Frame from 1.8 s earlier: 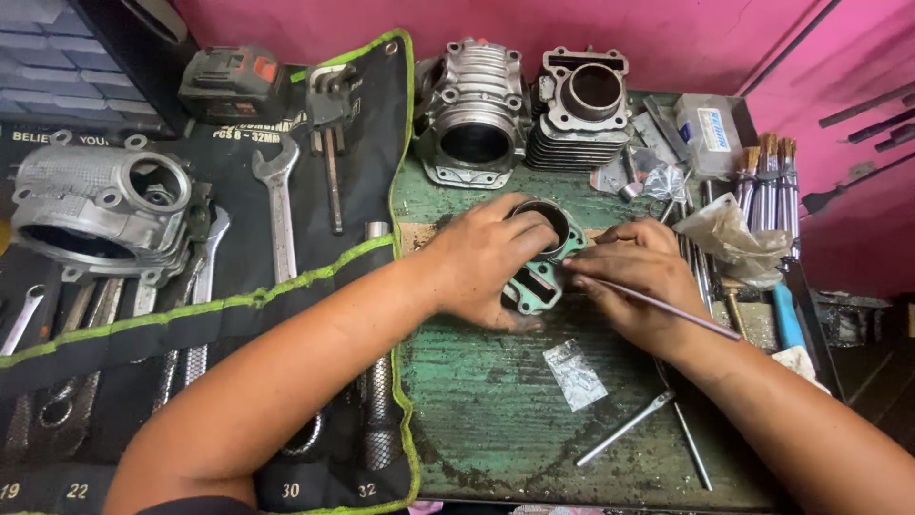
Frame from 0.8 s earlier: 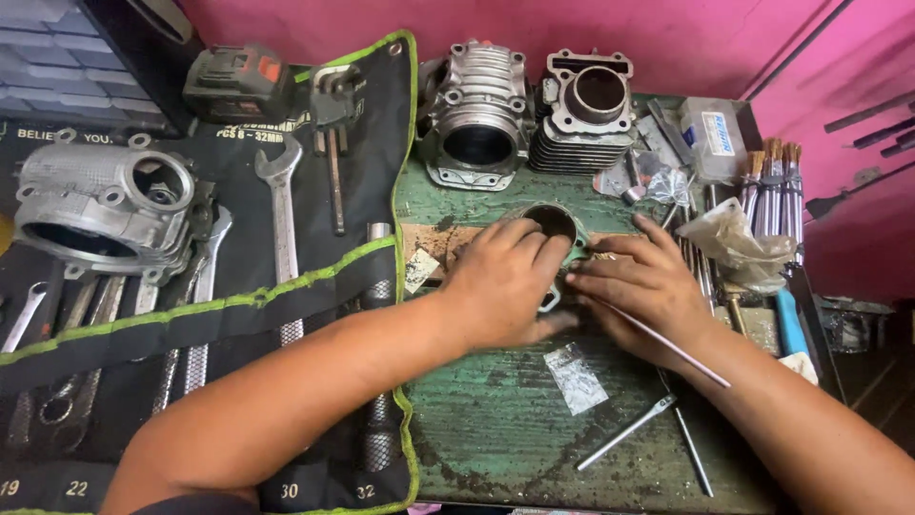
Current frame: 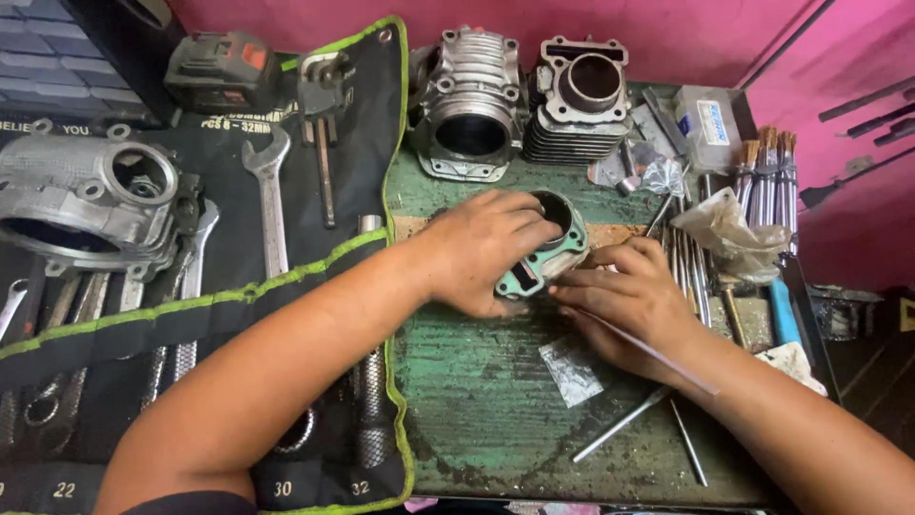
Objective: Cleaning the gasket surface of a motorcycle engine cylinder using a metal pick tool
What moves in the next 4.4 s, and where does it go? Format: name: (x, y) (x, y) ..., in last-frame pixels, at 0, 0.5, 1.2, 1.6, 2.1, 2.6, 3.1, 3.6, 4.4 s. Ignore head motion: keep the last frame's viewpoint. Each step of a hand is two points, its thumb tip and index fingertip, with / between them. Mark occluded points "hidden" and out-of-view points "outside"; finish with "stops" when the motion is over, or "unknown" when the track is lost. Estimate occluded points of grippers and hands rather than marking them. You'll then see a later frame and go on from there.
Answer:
long metal pick tool: (636, 342) (663, 353) (647, 343) (647, 314) (648, 297) (646, 293) (644, 309) (634, 317) (640, 313)
left hand: (519, 311)/(550, 234) (526, 312)/(550, 237) (542, 290)/(554, 215) (523, 293)/(543, 222) (500, 294)/(538, 220) (532, 292)/(566, 212) (517, 291)/(567, 210) stops
right hand: (563, 308)/(558, 298) (583, 313)/(578, 303) (577, 300)/(569, 288) (592, 281)/(585, 273) (599, 272)/(597, 262) (605, 263)/(594, 257) (586, 281)/(588, 275) (582, 286)/(581, 280) (592, 280)/(581, 261)

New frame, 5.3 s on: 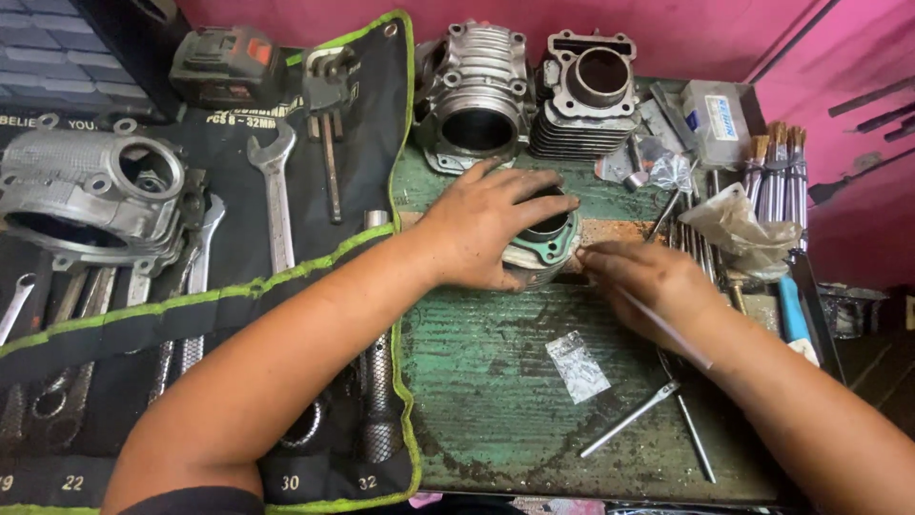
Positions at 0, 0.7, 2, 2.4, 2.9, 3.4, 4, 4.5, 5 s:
long metal pick tool: (643, 309) (651, 307) (637, 325) (637, 323) (651, 304) (634, 328) (630, 327) (633, 328) (639, 320)
left hand: (522, 286)/(572, 203) (531, 281)/(572, 202) (539, 277)/(573, 194) (542, 277)/(574, 192) (543, 276)/(574, 193) (544, 279)/(574, 194) (536, 275)/(573, 186) stops
right hand: (605, 283)/(586, 270) (595, 280)/(579, 277) (598, 295)/(575, 286) (588, 294)/(572, 284) (603, 276)/(598, 262) (582, 291)/(574, 287) (590, 282)/(581, 278) (590, 288)/(578, 284) (594, 280)/(582, 276)

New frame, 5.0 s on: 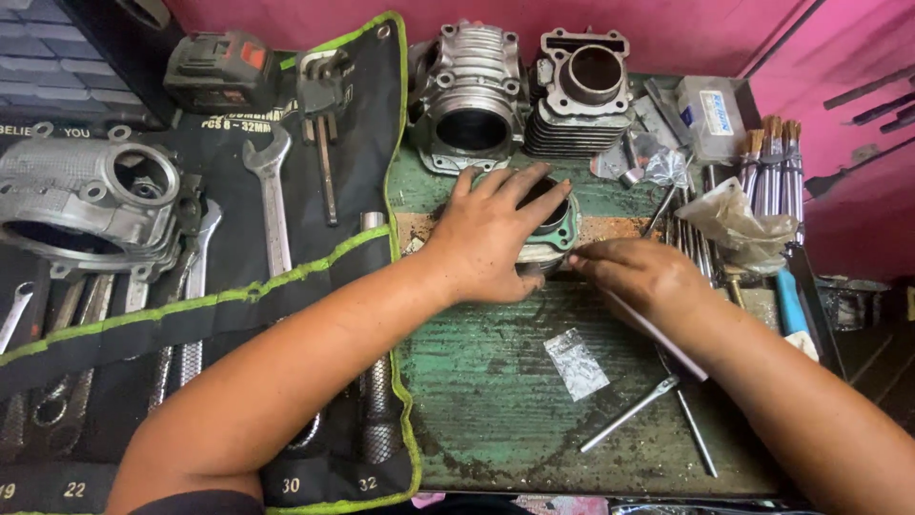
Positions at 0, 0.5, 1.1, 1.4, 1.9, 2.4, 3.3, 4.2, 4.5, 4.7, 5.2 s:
long metal pick tool: (636, 316) (643, 320) (636, 321) (636, 323) (639, 309) (634, 318) (630, 321) (628, 323) (627, 326) (621, 327) (633, 315)
left hand: (532, 277)/(566, 186) (536, 275)/(563, 192) (552, 259)/(534, 223) (548, 247)/(528, 221) (553, 248)/(530, 221) (539, 243)/(531, 221) (539, 241)/(538, 220) (538, 240)/(543, 222) (539, 241)/(544, 223) (537, 240)/(542, 222) (541, 240)/(550, 221)

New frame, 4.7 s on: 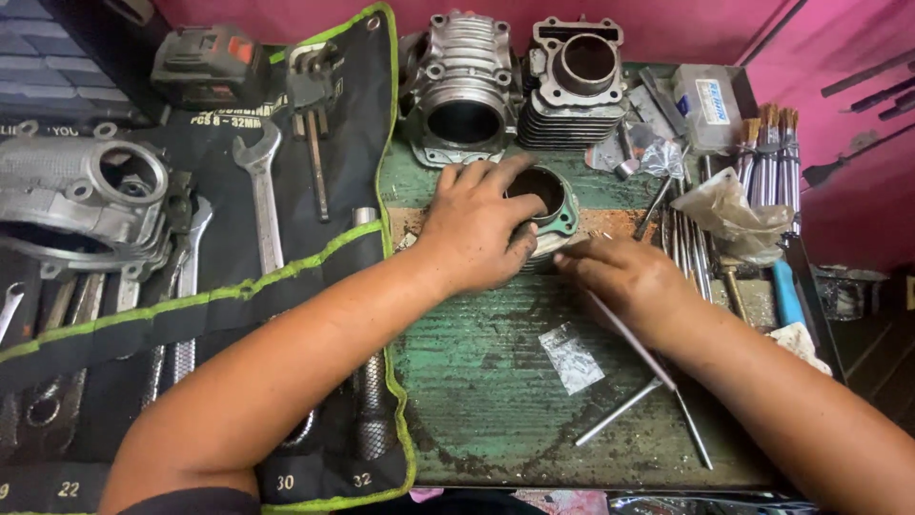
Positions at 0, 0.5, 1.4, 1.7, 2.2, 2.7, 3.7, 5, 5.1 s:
long metal pick tool: (616, 320) (629, 308) (624, 323) (655, 309) (675, 277) (649, 270) (626, 293) (621, 311) (630, 301)
left hand: (531, 234)/(536, 216) (535, 234)/(545, 214) (542, 233)/(533, 213) (541, 234)/(530, 214) (539, 232)/(524, 218) (533, 226)/(516, 213) (547, 265)/(552, 185) (544, 280)/(561, 192) (543, 281)/(563, 194)
right hand: (573, 277)/(567, 273) (584, 267)/(576, 270) (582, 301)/(590, 294) (594, 292)/(597, 282) (602, 256)/(600, 252) (590, 248)/(591, 244) (588, 269)/(588, 267) (570, 286)/(572, 282) (582, 280)/(582, 276)

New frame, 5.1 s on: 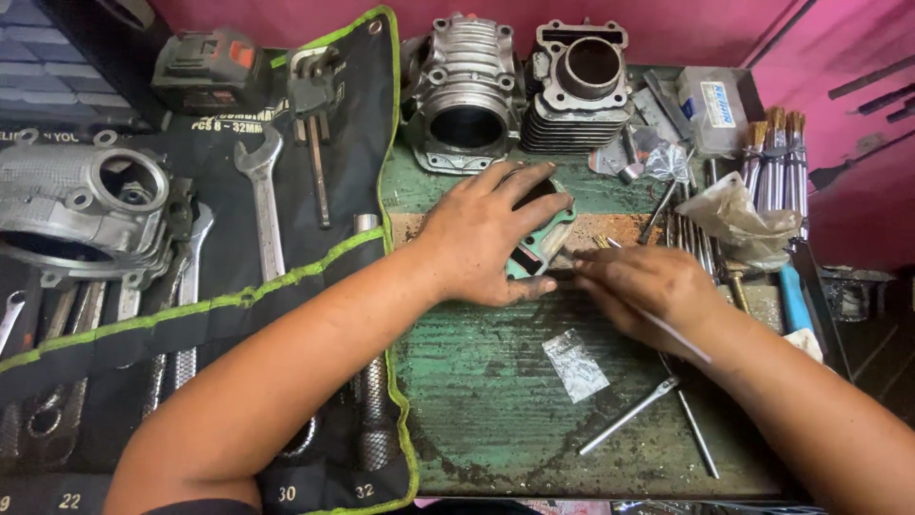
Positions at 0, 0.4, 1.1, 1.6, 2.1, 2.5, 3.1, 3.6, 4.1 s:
long metal pick tool: (635, 308) (649, 293) (650, 284) (639, 298) (641, 294) (624, 313) (641, 297) (634, 295) (643, 279)
left hand: (545, 287)/(565, 199) (548, 286)/(566, 197) (539, 284)/(564, 198) (530, 287)/(563, 202) (530, 286)/(565, 200) (530, 286)/(565, 200) (531, 284)/(565, 201) (525, 289)/(562, 207) (523, 289)/(563, 208)
right hand: (585, 286)/(585, 282) (596, 274)/(598, 271) (596, 265)/(597, 264) (589, 281)/(586, 282) (589, 272)/(590, 271) (577, 287)/(577, 287) (588, 275)/(589, 275) (579, 274)/(578, 272) (592, 266)/(589, 254)

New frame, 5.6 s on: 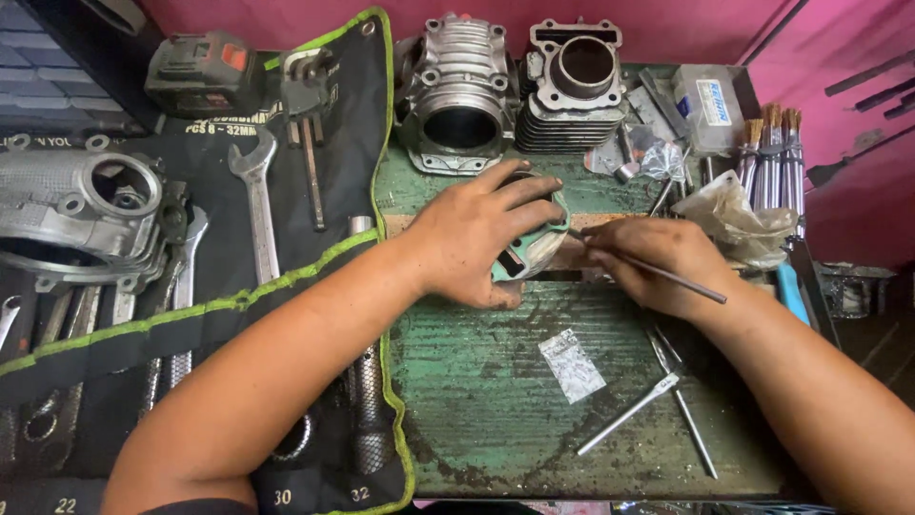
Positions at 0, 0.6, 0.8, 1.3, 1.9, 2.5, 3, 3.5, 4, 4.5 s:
long metal pick tool: (646, 266) (634, 289) (641, 284) (643, 286) (641, 281) (627, 301) (624, 313) (606, 330) (625, 312) (616, 337)
left hand: (512, 294)/(551, 217) (506, 296)/(549, 225) (506, 297)/(550, 227) (505, 298)/(549, 229) (515, 294)/(548, 227) (519, 274)/(555, 228) (531, 262)/(560, 214) stops
right hand: (592, 257)/(592, 253) (584, 270)/(585, 266) (587, 266)/(589, 260) (581, 275)/(577, 269) (579, 268)/(580, 266) (571, 285)/(570, 281) (579, 285)/(577, 281) (569, 309)/(563, 306) (580, 290)/(574, 288) (562, 308)/(554, 306)

